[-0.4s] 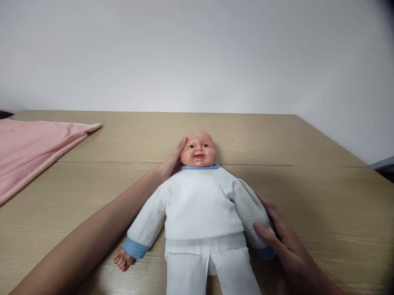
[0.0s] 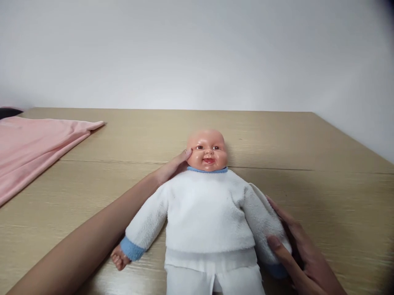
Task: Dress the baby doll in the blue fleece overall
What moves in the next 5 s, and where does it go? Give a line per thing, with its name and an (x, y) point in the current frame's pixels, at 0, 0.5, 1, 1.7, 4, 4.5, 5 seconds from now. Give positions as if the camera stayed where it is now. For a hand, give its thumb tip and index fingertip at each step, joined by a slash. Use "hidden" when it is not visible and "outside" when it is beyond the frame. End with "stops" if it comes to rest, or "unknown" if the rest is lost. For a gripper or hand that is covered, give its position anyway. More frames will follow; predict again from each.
baby doll in white top: (209, 234) (209, 227) (208, 220) (208, 220) hidden hidden hidden
left hand: (193, 147)/(210, 155) (197, 161)/(198, 149) (201, 158)/(197, 147) (201, 158)/(196, 153) outside outside unknown

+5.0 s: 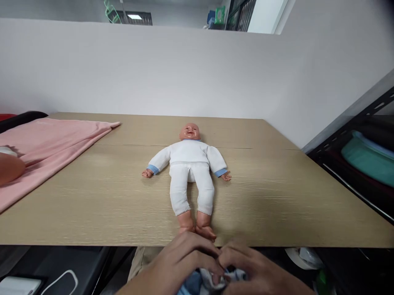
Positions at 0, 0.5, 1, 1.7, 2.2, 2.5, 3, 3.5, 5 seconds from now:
blue fleece overall: (206, 282) (199, 236) (204, 223) (201, 201) (202, 194) (200, 193) (196, 196) (198, 206) (193, 239)
left hand: outside/(221, 289) (166, 207)/(168, 216) (189, 202)/(186, 164) (198, 184)/(192, 166) (200, 177)/(196, 167) (193, 164)/(187, 160) (192, 157)/(186, 164) (185, 176)/(193, 171) (176, 235)/(179, 226)
right hand: outside (214, 243)/(204, 198) (215, 195)/(209, 190) (213, 200)/(203, 176) (212, 162)/(218, 160) (204, 178)/(209, 168) (199, 200)/(188, 178) (210, 230)/(187, 204) (194, 228)/(188, 219)

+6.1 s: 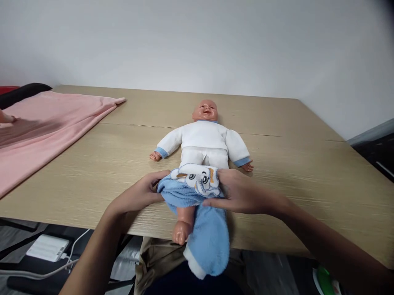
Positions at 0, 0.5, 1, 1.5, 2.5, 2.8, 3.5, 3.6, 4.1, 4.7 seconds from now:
baby doll in white top: (204, 147) (204, 147) (204, 147) (204, 147) (204, 147) (204, 147) (206, 152) (206, 152) (205, 142) (202, 138)
blue fleece overall: (200, 206) (218, 214) (223, 217) (221, 222) (229, 210) (234, 210) (233, 221) (232, 219) (221, 195) (220, 180)
left hand: (179, 196)/(181, 187) (174, 176)/(180, 175) (223, 185)/(224, 180) (217, 216)/(214, 206) (225, 212)/(234, 202) (237, 219)/(233, 212) (223, 213)/(228, 196) (222, 211)/(230, 193) (214, 190)/(227, 173) (211, 180)/(225, 154)
right hand: (203, 206)/(211, 194) (234, 209)/(220, 193) (247, 235)/(249, 222) unknown

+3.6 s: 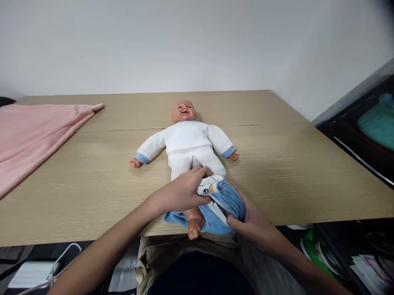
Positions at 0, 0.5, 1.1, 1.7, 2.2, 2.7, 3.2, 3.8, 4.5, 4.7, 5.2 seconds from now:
baby doll in white top: (189, 147) (187, 137) (184, 134) (184, 134) (185, 134) (184, 134) (184, 134) (187, 134) stops
blue fleece overall: (217, 204) (206, 185) (203, 171) (202, 169) (199, 170) (202, 169) (201, 165) (201, 171) (191, 158) (188, 150) (192, 148)
left hand: (208, 198)/(214, 181) (199, 181)/(209, 163) (194, 172)/(205, 146) (198, 173)/(198, 158) (197, 170)/(199, 153) (201, 173)/(200, 165) (204, 174)/(199, 168) (180, 177)/(176, 174) (172, 145)/(167, 145) (172, 133)/(165, 133) (177, 127)/(175, 133)
right hand: (224, 213)/(218, 192) (213, 195)/(213, 175) (211, 174)/(209, 168) (213, 172)/(215, 157) (214, 172)/(215, 155) (218, 169)/(217, 157) (217, 172)/(215, 162) (211, 149)/(211, 151) (201, 139)/(203, 138) (199, 127)/(203, 127) (203, 119)/(202, 126)

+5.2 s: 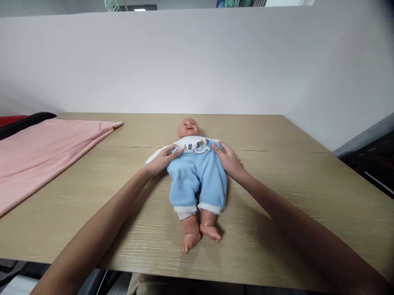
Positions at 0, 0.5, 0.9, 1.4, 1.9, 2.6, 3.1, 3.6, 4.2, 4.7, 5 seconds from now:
baby doll in white top: (195, 161) (195, 161) (195, 161) (195, 161) (195, 161) (196, 162) (193, 158) (193, 160) (197, 164) (202, 167) (204, 166)
blue fleece overall: (198, 172) (199, 176) (198, 180) (197, 173) (197, 176) (195, 174) (194, 174) (195, 175) (201, 179) (206, 182) (208, 181)
left hand: (184, 150)/(182, 154) (178, 166)/(176, 165) (179, 156)/(181, 159) (177, 150)/(175, 155) (170, 146)/(169, 151) (169, 147)/(168, 152) (167, 156)/(166, 157) (167, 139)/(167, 145) (174, 142)/(174, 146) (185, 142)/(186, 146) (185, 143)/(183, 145)
right hand: (211, 144)/(209, 150) (220, 166)/(215, 165) (220, 162)/(216, 161) (218, 146)/(219, 151) (212, 151)/(217, 160) (169, 146)/(162, 145) (170, 143)/(160, 139) (175, 144)/(170, 148) (181, 140)/(183, 141) (189, 140)/(192, 141) (192, 143)/(195, 145)

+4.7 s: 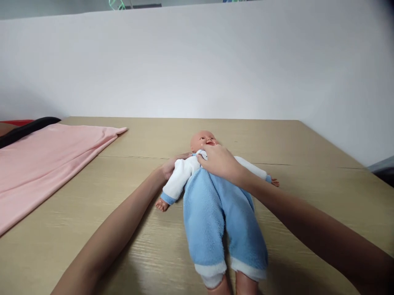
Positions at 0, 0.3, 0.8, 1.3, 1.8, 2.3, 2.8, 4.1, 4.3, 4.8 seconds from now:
left hand: (195, 155)/(195, 160) (196, 158)/(193, 159) (187, 176)/(185, 164) (234, 170)/(232, 163) (244, 173)/(244, 171) (253, 167)/(247, 167) (244, 162)/(241, 161) (223, 154)/(228, 154) (217, 153)/(224, 151) (218, 155)/(224, 153)
right hand: (199, 154)/(202, 154) (203, 158)/(205, 159) (234, 166)/(238, 168) (261, 186)/(262, 168) (266, 171)/(271, 161) (244, 179)/(244, 167) (249, 160)/(246, 165) unknown

